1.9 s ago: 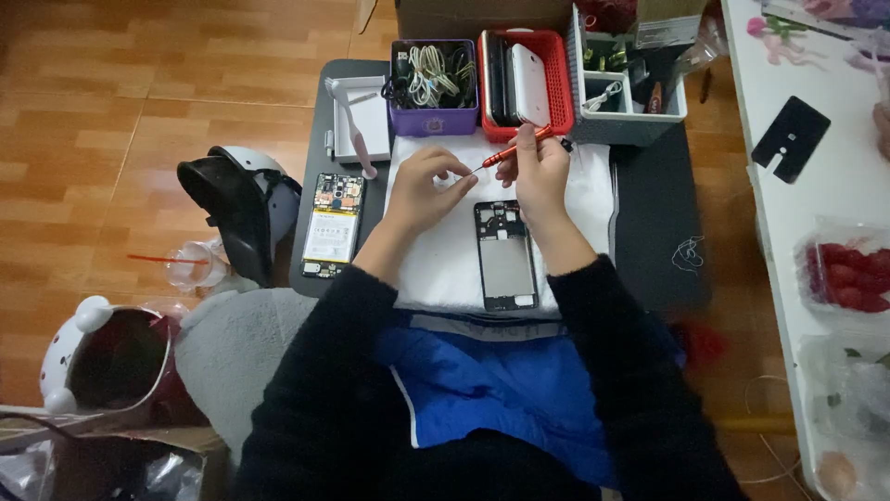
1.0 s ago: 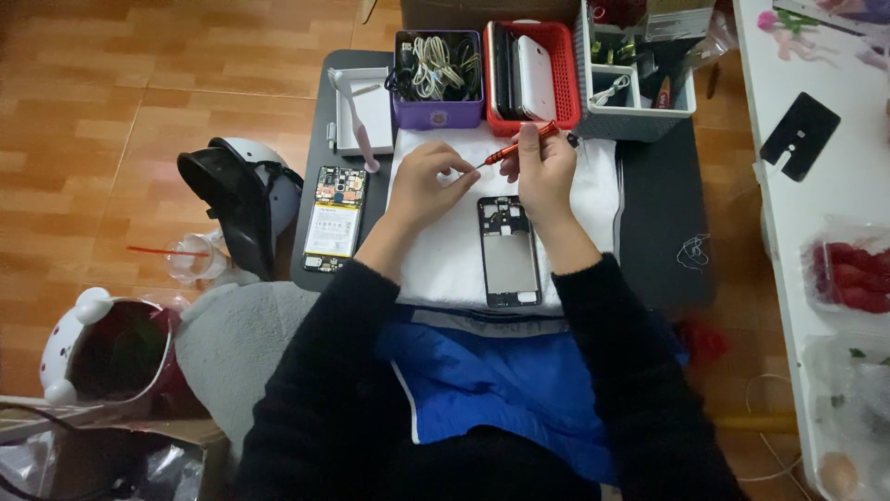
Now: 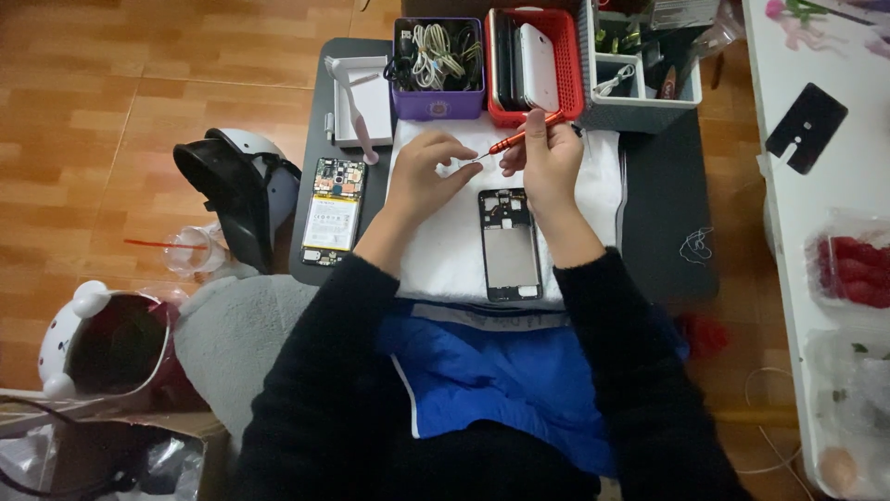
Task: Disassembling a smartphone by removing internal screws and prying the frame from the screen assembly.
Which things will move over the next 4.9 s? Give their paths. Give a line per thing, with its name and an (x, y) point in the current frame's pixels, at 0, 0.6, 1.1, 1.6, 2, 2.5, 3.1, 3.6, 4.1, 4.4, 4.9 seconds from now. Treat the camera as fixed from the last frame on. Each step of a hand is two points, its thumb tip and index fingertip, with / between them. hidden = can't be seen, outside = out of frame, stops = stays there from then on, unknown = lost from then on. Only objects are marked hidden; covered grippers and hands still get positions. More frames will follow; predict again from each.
red precision screwdriver: (520, 136) (520, 137) (518, 138) (520, 138) (522, 137) (521, 138) (515, 142) (527, 146) (539, 156) stops
left hand: (476, 167)/(475, 158) (475, 168)/(474, 162) (475, 168)/(474, 163) (476, 167)/(475, 163) (476, 166)/(473, 163) (477, 167)/(474, 165) (475, 170)/(472, 165) (473, 179)/(468, 168) (475, 183)/(470, 176) stops
right hand: (541, 108)/(522, 131) (540, 109)/(521, 133) (537, 110)/(519, 135) (539, 110)/(522, 134) (542, 109)/(523, 132) (536, 112)/(519, 136) (524, 118)/(513, 139) (541, 119)/(528, 140) (538, 138)/(538, 163) (528, 141)/(531, 162) (522, 140)/(530, 163)

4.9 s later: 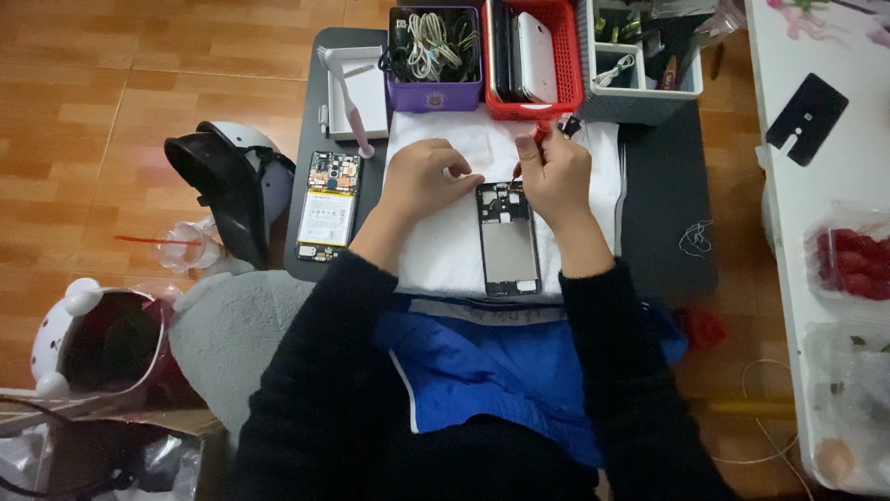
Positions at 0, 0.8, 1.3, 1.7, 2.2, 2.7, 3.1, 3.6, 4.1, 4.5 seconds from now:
left hand: (472, 179)/(467, 172) (476, 182)/(468, 172) (482, 185)/(471, 174) (489, 187)/(470, 184) (488, 187)/(471, 185) (487, 187)/(472, 185) (487, 187)/(471, 185) (487, 186)/(470, 186) (486, 188)/(470, 186) (481, 177)/(470, 171)
right hand: (521, 133)/(529, 156) (510, 136)/(518, 145) (522, 145)/(518, 98) (533, 149)/(526, 93) (516, 141)/(509, 113) (525, 140)/(513, 100) (525, 141)/(516, 101) (532, 136)/(520, 103) (516, 142)/(510, 103) (512, 138)/(531, 112)

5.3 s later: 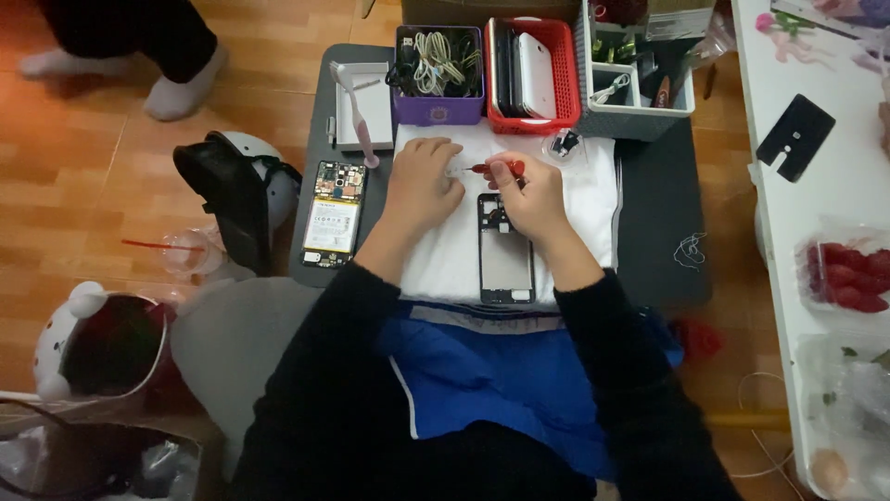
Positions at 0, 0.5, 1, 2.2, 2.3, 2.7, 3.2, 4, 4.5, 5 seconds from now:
red precision screwdriver: (501, 168) (499, 166) (520, 161) (526, 162) stops
left hand: (453, 180)/(460, 148) (452, 180)/(459, 149) (452, 181)/(458, 145) (483, 180)/(479, 177) stops
right hand: (494, 160)/(489, 161) (495, 159)/(490, 163) (530, 142)/(519, 156) (543, 137)/(527, 156) (542, 138)/(526, 158) (543, 139)/(525, 159) (553, 139)/(532, 156) (553, 142)/(531, 157) (557, 143)/(534, 159) (550, 147)/(529, 161)

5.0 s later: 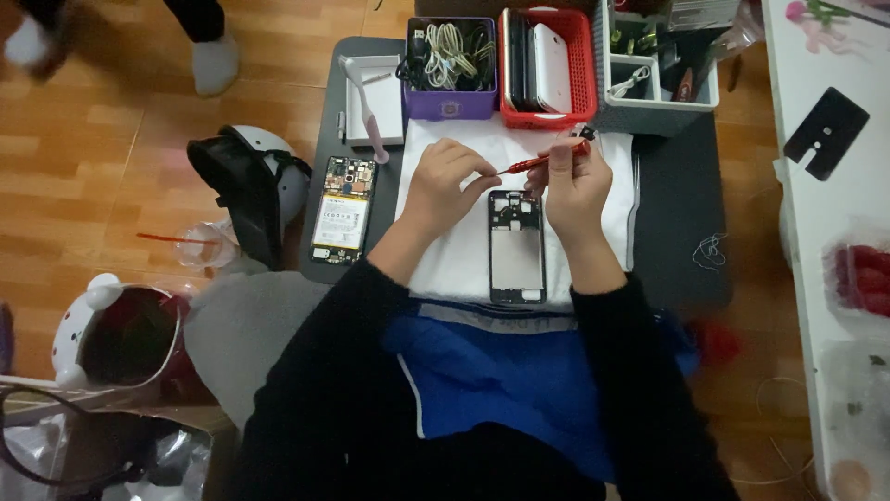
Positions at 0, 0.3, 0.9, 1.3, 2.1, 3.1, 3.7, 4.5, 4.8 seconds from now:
red precision screwdriver: (542, 159) (542, 159) (547, 164) (537, 167) (533, 167) (528, 165) (515, 272) (563, 268) (570, 166)
left hand: (496, 174)/(493, 172) (496, 175)/(493, 173) (489, 184)/(480, 181) (491, 200)/(478, 198) (490, 200)/(479, 197) (489, 202)/(479, 197) (492, 201)/(486, 193) stops
right hand: (563, 143)/(541, 158) (558, 144)/(540, 157) (563, 145)/(548, 162) (531, 154)/(532, 171) (521, 154)/(529, 173) (499, 167)/(517, 127) (527, 153)/(510, 143) (562, 271)/(567, 268) (568, 157)/(567, 162)

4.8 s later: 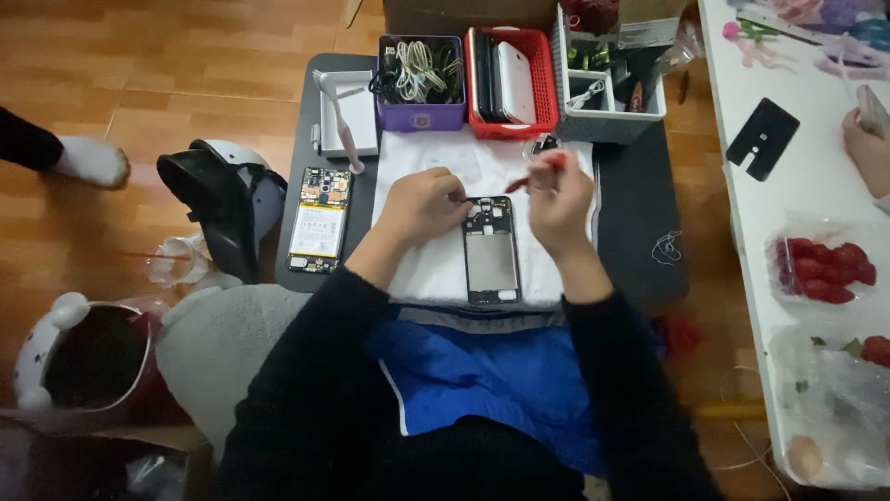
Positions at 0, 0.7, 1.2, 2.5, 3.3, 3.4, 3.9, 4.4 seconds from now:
red precision screwdriver: (537, 173) (507, 174) (505, 174) hidden (482, 185) (494, 183) (552, 174) (604, 165)
right hand: (534, 163)/(534, 169) (505, 164)/(508, 173) (502, 164)/(505, 174) (477, 177)/(471, 151) (474, 171)/(469, 145) (472, 175)/(476, 146) (472, 179)/(477, 154) (594, 150)/(593, 138)

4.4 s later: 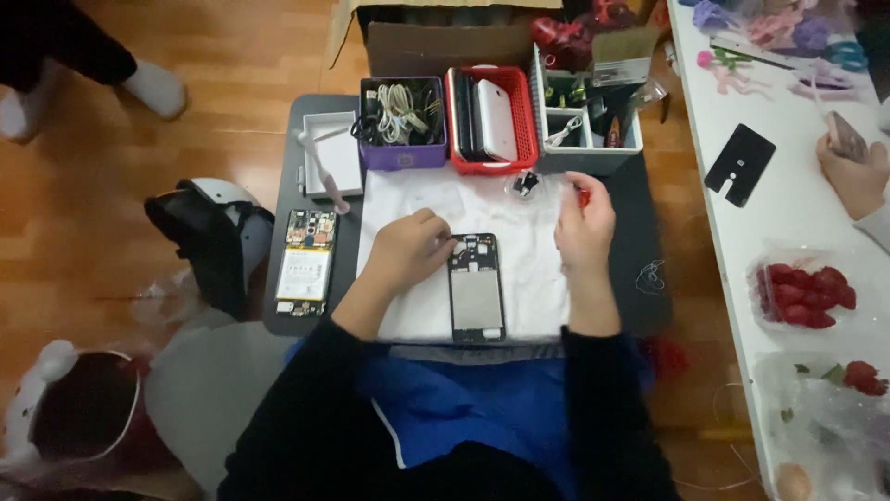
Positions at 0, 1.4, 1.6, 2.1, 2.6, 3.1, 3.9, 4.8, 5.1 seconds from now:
red precision screwdriver: (583, 200) hidden hidden (574, 234) (524, 277) (490, 305) (490, 311) (488, 321) (487, 319)
left hand: (449, 245)/(445, 239) (458, 230)/(455, 221) (458, 227)/(459, 217) (471, 215)/(470, 207) (470, 217)/(474, 215) stops
right hand: (571, 188)/(569, 177) (461, 230)/(462, 230) (460, 231)/(465, 233) (561, 197)/(540, 192) (445, 310)/(506, 264) (449, 316)/(505, 267) (449, 318)/(499, 270) (447, 315)/(492, 279) (449, 314)/(488, 284)

